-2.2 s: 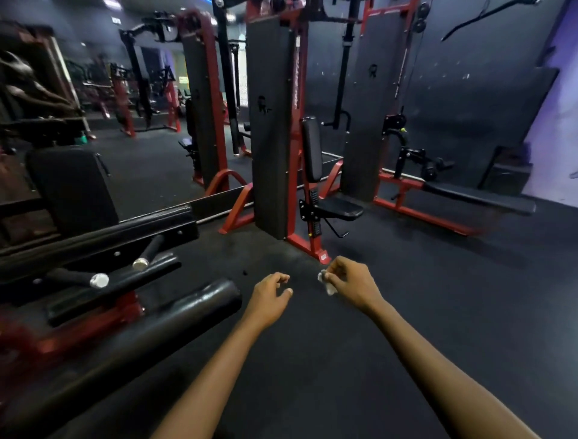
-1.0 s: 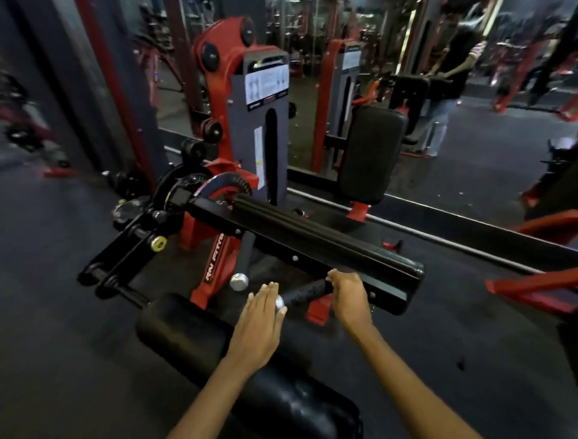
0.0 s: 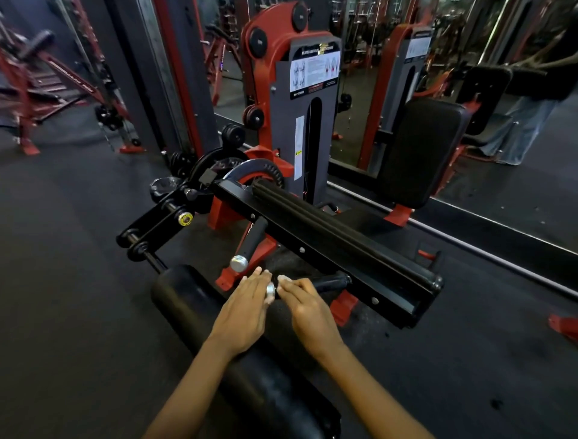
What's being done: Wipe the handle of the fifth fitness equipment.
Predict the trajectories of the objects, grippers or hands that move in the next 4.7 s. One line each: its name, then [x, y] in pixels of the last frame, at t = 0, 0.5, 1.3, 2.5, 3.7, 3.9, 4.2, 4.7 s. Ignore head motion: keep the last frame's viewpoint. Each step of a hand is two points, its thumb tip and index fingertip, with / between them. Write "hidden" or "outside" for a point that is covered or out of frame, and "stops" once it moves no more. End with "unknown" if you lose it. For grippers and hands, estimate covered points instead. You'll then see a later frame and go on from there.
small white wipe: [282, 280] [344, 272] hidden [338, 279] [293, 289] [321, 290] [344, 291] hidden
right hand: [286, 300]/[279, 288] [350, 301]/[342, 284] [281, 276]/[273, 276] [342, 290]/[341, 283] [302, 286]/[298, 293] [327, 285]/[325, 290] [354, 289]/[353, 294] [295, 302]/[295, 293]

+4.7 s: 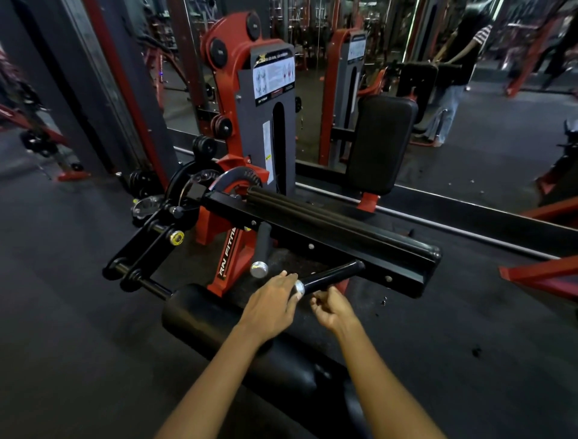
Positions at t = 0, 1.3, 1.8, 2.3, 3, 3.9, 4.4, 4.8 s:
small white wipe: hidden hidden hidden [281, 287] hidden [264, 264] [255, 262] [256, 262]
left hand: [298, 291]/[297, 267] [258, 281]/[259, 253] [258, 321]/[249, 289] [255, 329]/[248, 330] [246, 328]/[243, 324] [227, 317]/[238, 313] [215, 310]/[227, 310] [216, 312]/[227, 312]
right hand: [317, 295]/[318, 286] [299, 298]/[293, 288] [284, 291]/[279, 291] [283, 293]/[286, 299] [279, 301]/[277, 303] [267, 268]/[266, 259] [259, 280]/[259, 256] [259, 280]/[261, 258]

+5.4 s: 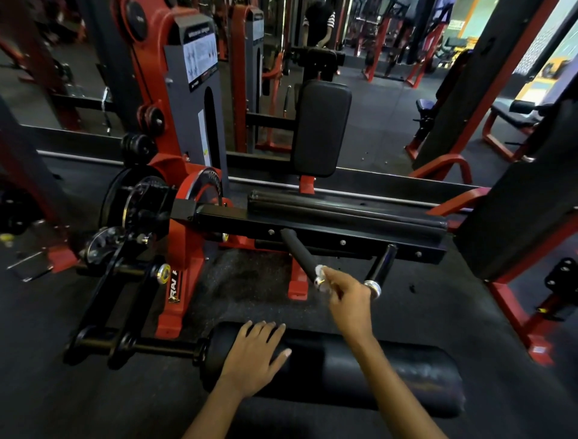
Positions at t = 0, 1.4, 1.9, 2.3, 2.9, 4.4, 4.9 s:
small white wipe: [321, 276] [314, 274] [314, 271] [303, 252] [284, 231] [316, 271] hidden
left hand: [287, 345]/[282, 338] [287, 348]/[281, 340] [284, 336]/[271, 336] [278, 332]/[266, 337] [278, 335]/[267, 333] [277, 334]/[266, 334] [279, 339]/[266, 334]
right hand: [330, 286]/[318, 270] [322, 273]/[319, 270] [317, 270]/[309, 268] [309, 249]/[310, 250] [287, 228]/[285, 228] [314, 269]/[311, 271] [289, 239]/[289, 242]

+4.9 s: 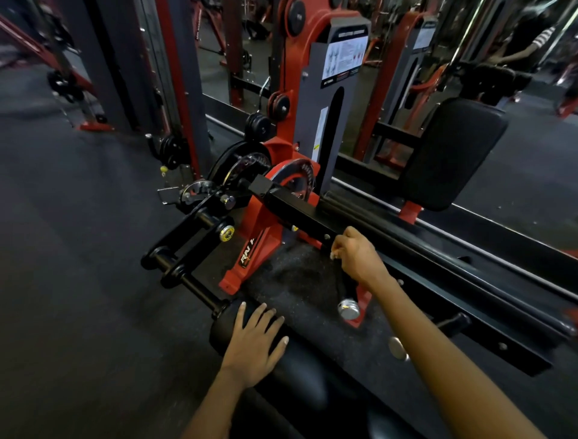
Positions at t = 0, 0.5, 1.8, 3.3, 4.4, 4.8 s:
small white wipe: hidden hidden hidden [364, 280] [351, 250] [358, 279]
right hand: [338, 250]/[336, 253] [337, 245]/[335, 245] [326, 253]/[323, 252] [357, 268]/[354, 271] [353, 249]/[351, 250] [360, 276]/[356, 283]

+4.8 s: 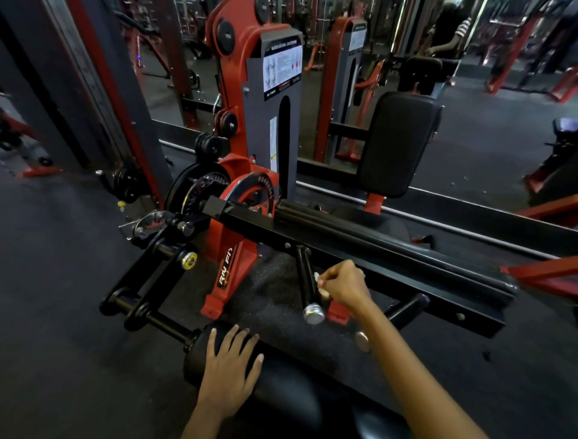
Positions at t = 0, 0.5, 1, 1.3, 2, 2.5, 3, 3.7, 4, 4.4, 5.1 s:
small white wipe: [320, 282] [320, 275] hidden hidden hidden [340, 272] [440, 304] outside [569, 227] [496, 170] [378, 174]
left hand: [259, 349]/[253, 347] [257, 350]/[253, 351] [257, 350]/[252, 349] [257, 350]/[253, 351] [264, 353]/[256, 336] [276, 319]/[275, 306] [364, 297]/[363, 281] [537, 264]/[528, 251] [520, 216]/[509, 205] [462, 168]/[452, 162] [364, 197]/[355, 196]
right hand: [321, 278]/[319, 286] [319, 280]/[312, 272] [318, 298]/[297, 289] [329, 316]/[308, 312] [318, 276]/[307, 269] [335, 267]/[340, 273] [431, 294]/[437, 303] outside [570, 224]/[563, 218] [492, 170]/[492, 169] [374, 173]/[378, 175]

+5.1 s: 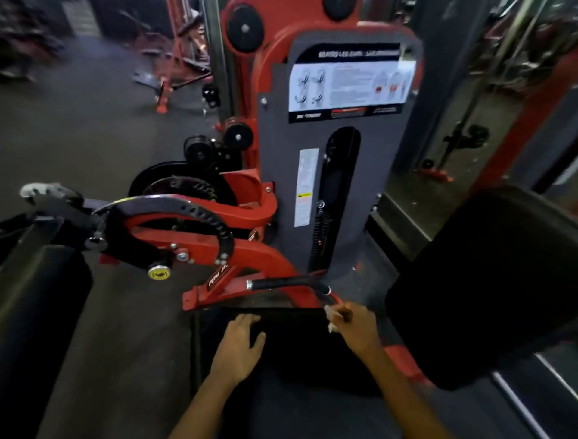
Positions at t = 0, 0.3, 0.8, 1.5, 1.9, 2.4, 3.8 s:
small white wipe: [332, 318] [293, 291] hidden hidden hidden hidden [256, 286]
left hand: [261, 333]/[258, 318] [253, 321]/[246, 305] [245, 316]/[237, 312] stops
right hand: [327, 310]/[328, 320] [296, 289]/[292, 292] [257, 288]/[250, 284] [292, 278]/[290, 274] [256, 284]/[248, 280] [287, 275]/[284, 276] [259, 292]/[257, 287]

